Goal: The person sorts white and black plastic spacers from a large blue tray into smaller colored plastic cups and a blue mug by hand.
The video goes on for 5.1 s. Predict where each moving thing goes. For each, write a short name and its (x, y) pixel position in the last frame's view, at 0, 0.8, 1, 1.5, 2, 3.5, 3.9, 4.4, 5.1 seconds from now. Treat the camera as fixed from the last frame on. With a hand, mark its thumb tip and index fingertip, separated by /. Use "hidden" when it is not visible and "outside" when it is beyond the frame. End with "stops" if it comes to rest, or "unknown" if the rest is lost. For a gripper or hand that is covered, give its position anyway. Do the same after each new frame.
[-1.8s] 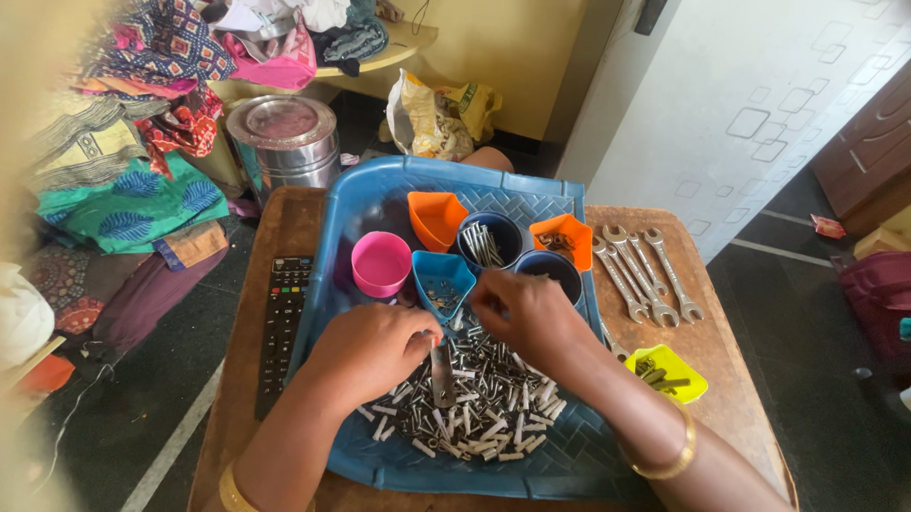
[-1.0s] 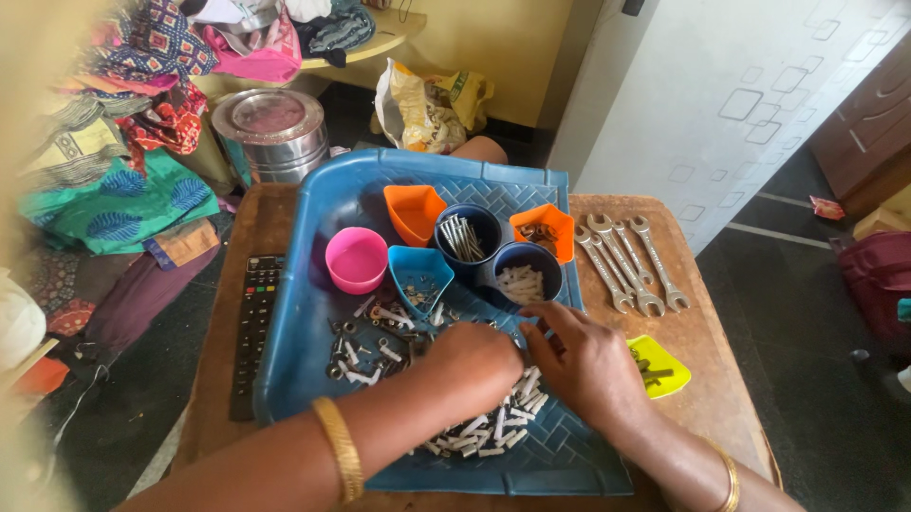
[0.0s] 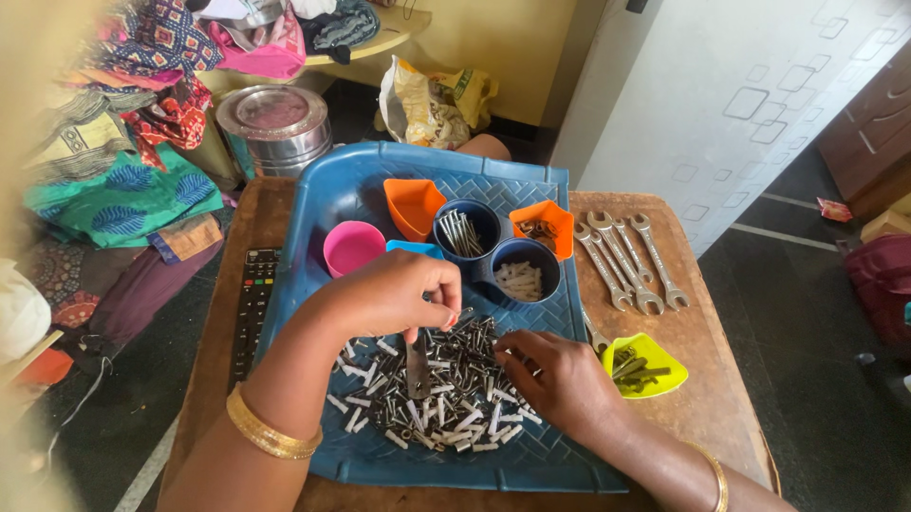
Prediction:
left hand: (447, 325)/(444, 318) (459, 274)/(444, 271) (462, 278)/(450, 272) (461, 294)/(457, 292) (474, 315)/(463, 303) (465, 293)/(466, 285) (469, 294)/(467, 289) (417, 255)/(409, 246) (457, 279)/(454, 275)
right hand: (505, 360)/(503, 345) (520, 334)/(505, 319) (522, 345)/(518, 343) (482, 320)/(488, 311) (490, 312)/(485, 310) (478, 353)/(466, 338) (512, 293)/(488, 307) (493, 314)/(489, 315) (496, 305)/(489, 288)

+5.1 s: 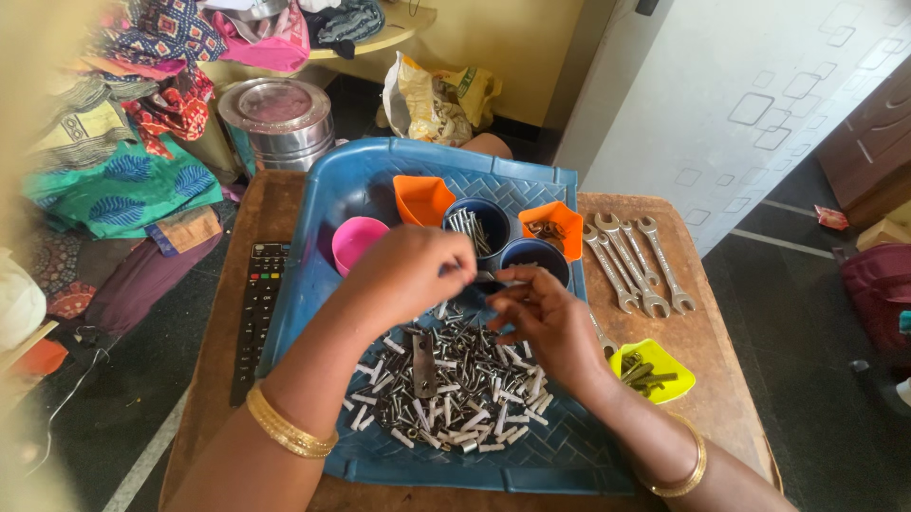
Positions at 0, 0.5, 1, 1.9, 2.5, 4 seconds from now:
left hand: (468, 275)/(465, 271) (410, 242)/(415, 247) (456, 255)/(444, 256) (470, 310)/(470, 295) (464, 275)/(460, 282) (462, 250)/(443, 253)
right hand: (505, 302)/(499, 285) (494, 334)/(509, 333) (495, 335)/(505, 333) (491, 327)/(498, 319) (487, 335)/(481, 305) (465, 350)/(461, 311)

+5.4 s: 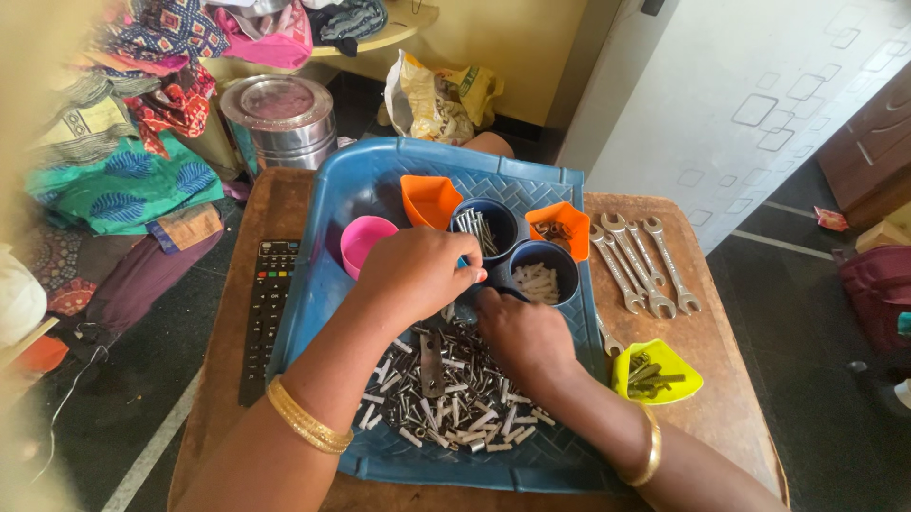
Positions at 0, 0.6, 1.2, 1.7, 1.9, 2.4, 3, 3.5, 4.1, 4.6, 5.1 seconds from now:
left hand: (482, 273)/(467, 270) (465, 291)/(467, 288) (475, 284)/(469, 285) (475, 295)/(467, 289) (469, 274)/(456, 274) (433, 234)/(425, 235) (503, 306)/(491, 300) (503, 305)/(491, 300) (504, 305)/(494, 299) (495, 298)/(489, 298) (480, 272)/(466, 272)
right hand: (485, 317)/(496, 310) (491, 308)/(496, 295) (476, 334)/(470, 320) (491, 310)/(495, 299) (487, 304)/(493, 291) (489, 332)/(492, 321) (485, 389)/(485, 387) (476, 397)/(479, 386) (472, 401)/(476, 391) (497, 342)/(498, 331) (502, 304)/(509, 288)

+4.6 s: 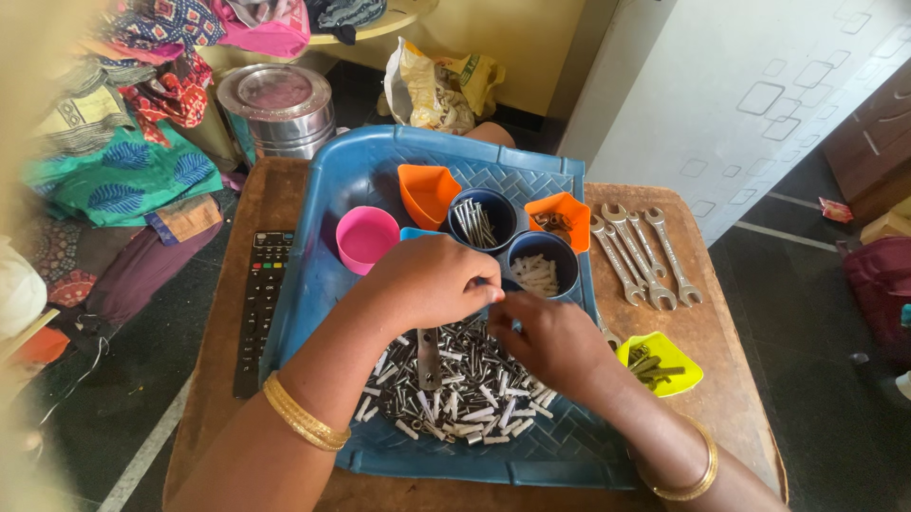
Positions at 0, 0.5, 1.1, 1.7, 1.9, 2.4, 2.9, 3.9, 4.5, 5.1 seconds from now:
left hand: (492, 294)/(486, 294) (477, 268)/(463, 268) (467, 249)/(449, 252) (490, 284)/(481, 280) (487, 282)/(482, 280) (486, 295)/(478, 287) (490, 297)/(486, 291) (483, 300)/(471, 293) (465, 264)/(456, 267) (433, 241)/(420, 234)
right hand: (494, 338)/(495, 327) (499, 300)/(506, 284) (478, 371)/(477, 366) (482, 362)/(475, 357) (495, 310)/(495, 311) (500, 298)/(492, 301) (509, 290)/(499, 280) (504, 298)/(509, 275) (506, 312)/(499, 283) (460, 369)/(453, 354)

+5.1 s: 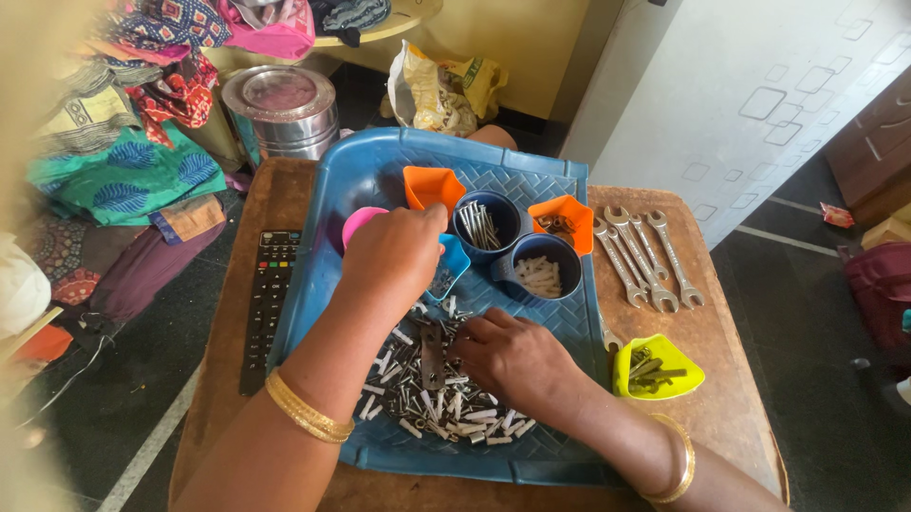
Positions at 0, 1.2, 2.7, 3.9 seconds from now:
left hand: (438, 243)/(426, 235) (418, 290)/(415, 291) (441, 309)/(421, 306) (447, 335)/(440, 314)
right hand: (465, 370)/(458, 355) (464, 270)/(475, 259) (442, 379)/(432, 362) (463, 314)/(455, 321)

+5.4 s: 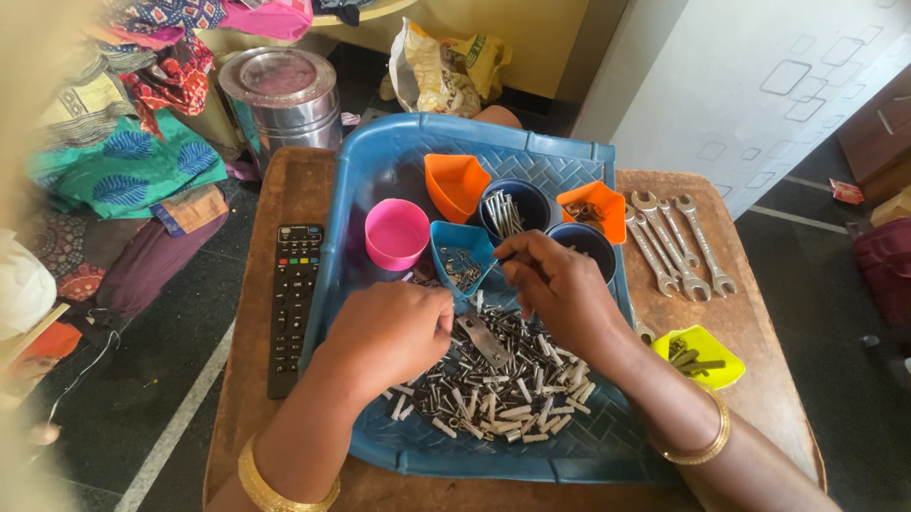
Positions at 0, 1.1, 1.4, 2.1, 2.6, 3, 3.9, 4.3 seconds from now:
left hand: (436, 331)/(436, 329) (425, 311)/(409, 306) (425, 325)/(418, 314) (460, 305)/(449, 312) (438, 273)/(429, 275) (435, 272)/(426, 278) (439, 278)/(426, 285) (439, 279)/(425, 287)
right hand: (514, 272)/(509, 258) (466, 348)/(475, 346) (474, 349)/(473, 343) (477, 321)/(476, 333) (511, 268)/(483, 257) (492, 312)/(471, 299) (465, 333)/(467, 331) (464, 339)/(463, 333)

